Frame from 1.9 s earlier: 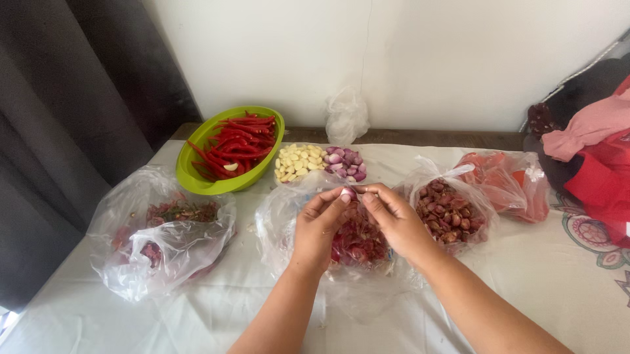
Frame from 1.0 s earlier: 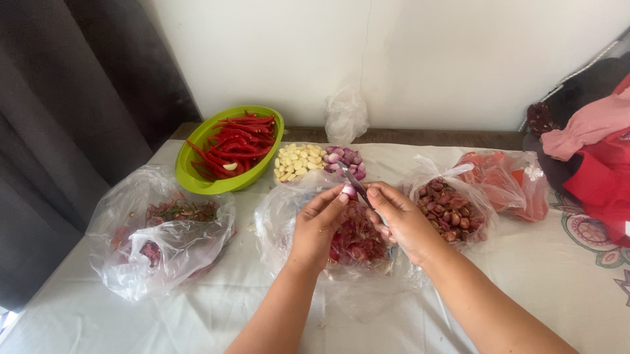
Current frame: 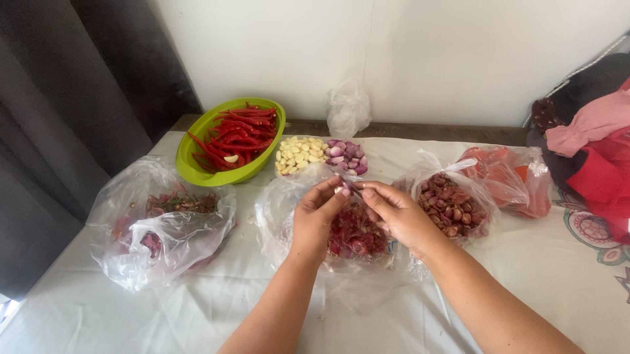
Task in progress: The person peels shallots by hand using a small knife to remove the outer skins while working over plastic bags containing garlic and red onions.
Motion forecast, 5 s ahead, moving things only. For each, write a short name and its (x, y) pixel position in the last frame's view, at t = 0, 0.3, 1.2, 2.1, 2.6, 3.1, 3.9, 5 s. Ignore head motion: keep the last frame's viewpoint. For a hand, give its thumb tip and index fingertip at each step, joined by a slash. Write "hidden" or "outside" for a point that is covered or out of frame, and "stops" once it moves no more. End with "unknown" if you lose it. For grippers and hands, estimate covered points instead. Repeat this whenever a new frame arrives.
small knife with light blue handle: (362, 198) (376, 200) (359, 195) (387, 197) (411, 269) (411, 208) (376, 210) (380, 209)
small purple shallot: (344, 190) (344, 190) (345, 196) (402, 285) (397, 290) (379, 215) (358, 203) (363, 200)
left hand: (344, 194)/(342, 180) (345, 195)/(340, 175) (348, 197)/(334, 164) (382, 232)/(379, 223) (351, 210)/(352, 201) (361, 213)/(365, 195) (357, 208)/(356, 195) (353, 204)/(349, 183)
right hand: (366, 194)/(353, 189) (376, 184)/(364, 182) (366, 200)/(354, 188) (384, 174)/(372, 176) (395, 305)/(393, 279) (386, 214)/(387, 199) (378, 218)/(368, 200) (383, 206)/(368, 199)

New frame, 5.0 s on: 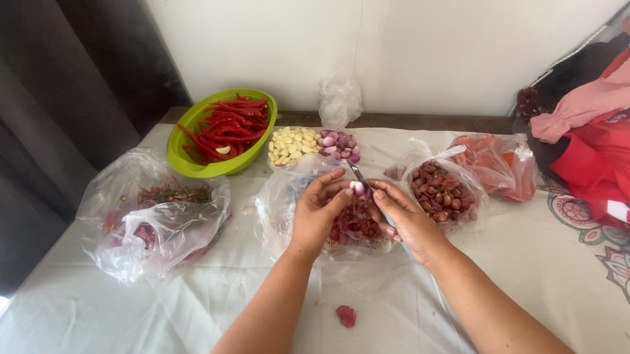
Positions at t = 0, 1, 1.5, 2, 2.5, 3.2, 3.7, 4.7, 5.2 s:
small knife with light blue handle: (374, 197) (373, 213) (393, 205) (386, 209) (381, 209) (383, 215) (368, 199) (389, 208) (397, 204)
small purple shallot: (357, 188) (345, 190) (368, 179) (358, 185) (357, 196) (356, 193) (353, 192) (361, 202) (369, 194)
left hand: (348, 192)/(343, 171) (343, 193)/(341, 181) (343, 195)/(340, 176) (347, 192)/(345, 175) (349, 193)/(354, 189) (348, 194)/(351, 187) (348, 192)/(350, 188) (352, 196)/(350, 193) (353, 197)/(359, 190)
right hand: (377, 194)/(362, 188) (373, 198)/(359, 190) (392, 182)/(382, 184) (383, 193)/(369, 183) (381, 194)/(367, 188) (382, 195)/(366, 192) (371, 199)/(360, 189) (366, 202)/(367, 200) (384, 193)/(379, 197)

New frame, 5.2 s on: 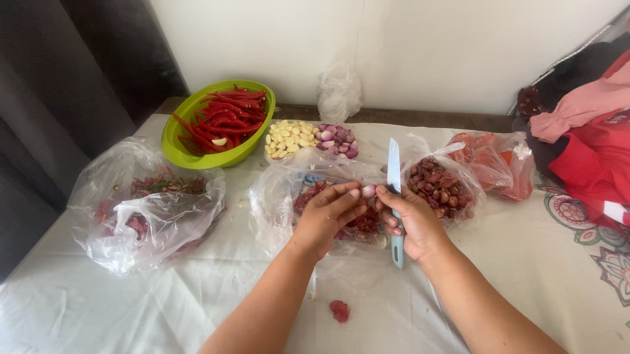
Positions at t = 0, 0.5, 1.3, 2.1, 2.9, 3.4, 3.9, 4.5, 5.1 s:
small knife with light blue handle: (396, 201) (388, 204) (379, 202) (380, 199) (380, 205) (390, 203) (374, 192) stops
small purple shallot: (368, 191) (359, 190) (360, 195) (368, 204) (366, 200) (358, 190) stops
left hand: (352, 193)/(358, 186) (352, 192)/(356, 188) (359, 199)/(360, 192) (369, 212)/(367, 203) (369, 204)/(365, 197) (351, 190)/(362, 183) (349, 191)/(352, 183) stops
right hand: (383, 189)/(378, 194) (391, 179)/(373, 194) (383, 188)/(371, 197) (386, 187)/(371, 201) (384, 186)/(369, 200) (392, 182)/(382, 189) (370, 196)/(362, 188) (366, 198)/(361, 194) (372, 193)/(363, 191)

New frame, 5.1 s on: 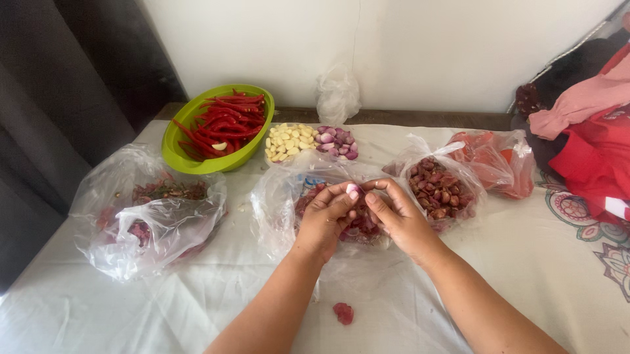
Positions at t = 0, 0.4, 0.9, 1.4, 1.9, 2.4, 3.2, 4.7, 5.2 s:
small knife with light blue handle: (374, 193) (369, 197) (375, 206) (372, 202) (373, 195) (371, 196) (369, 197) (367, 198) (377, 206)
right hand: (369, 195)/(361, 193) (367, 199)/(358, 192) (375, 191)/(365, 193) (374, 194)/(363, 197) (366, 199)/(359, 191) (368, 202)/(357, 193) (371, 199)/(360, 187) (362, 206)/(355, 195) (378, 189)/(370, 197)

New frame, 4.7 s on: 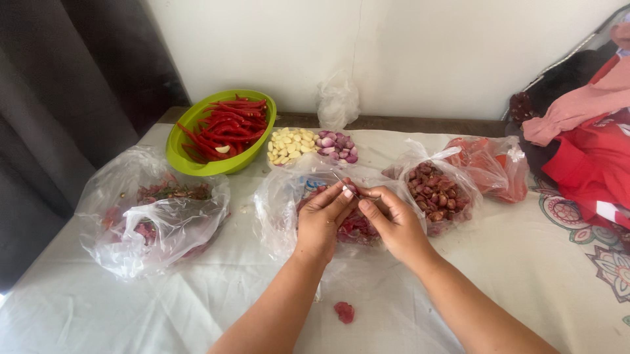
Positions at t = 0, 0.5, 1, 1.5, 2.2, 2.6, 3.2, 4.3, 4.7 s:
small knife with light blue handle: (368, 198) (378, 205) (386, 198) (393, 202) (408, 196) (408, 198) (452, 181) (425, 192) (422, 192)
small purple shallot: (348, 190) (354, 189) (345, 191) (318, 140) hidden hidden hidden hidden hidden
left hand: (347, 194)/(349, 181) (346, 196)/(349, 178) (342, 192)/(343, 174) (313, 116)/(321, 115) (328, 144)/(332, 130) (356, 137)/(337, 115) (406, 178)/(406, 169) (396, 183)/(401, 165) (397, 187)/(400, 162)
right hand: (364, 205)/(356, 194) (379, 189)/(371, 197) (387, 188)/(376, 189) (394, 186)/(385, 187) (411, 176)/(396, 184) (409, 178)/(391, 185) (439, 177)/(438, 186) (415, 197)/(422, 180) (406, 196)/(416, 177)

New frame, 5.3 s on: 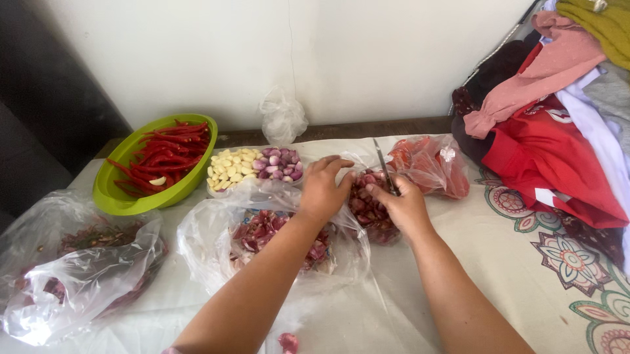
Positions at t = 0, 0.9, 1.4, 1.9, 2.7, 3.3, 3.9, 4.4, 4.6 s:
small knife with light blue handle: (392, 189) (392, 189) (338, 212) (322, 222) (315, 217) (332, 218) (337, 223) (336, 222) (330, 219)
small reddish shallot: hidden (348, 190) (318, 197) (305, 215) (304, 221) (311, 220) (312, 222) (298, 209) (296, 206)
left hand: (351, 174)/(348, 161) (355, 200)/(353, 188) (318, 206)/(314, 193) (304, 220)/(303, 207) (306, 227)/(299, 214) (310, 226)/(312, 208) (305, 219)/(317, 211) (288, 212)/(293, 195) (288, 212)/(289, 195)
right hand: (369, 186)/(374, 179) (374, 183)/(380, 181) (340, 195)/(326, 198) (324, 206)/(316, 219) (317, 213)/(320, 213) (339, 198)/(330, 204) (339, 195)/(334, 225) (335, 201)/(326, 214) (329, 204)/(321, 203)

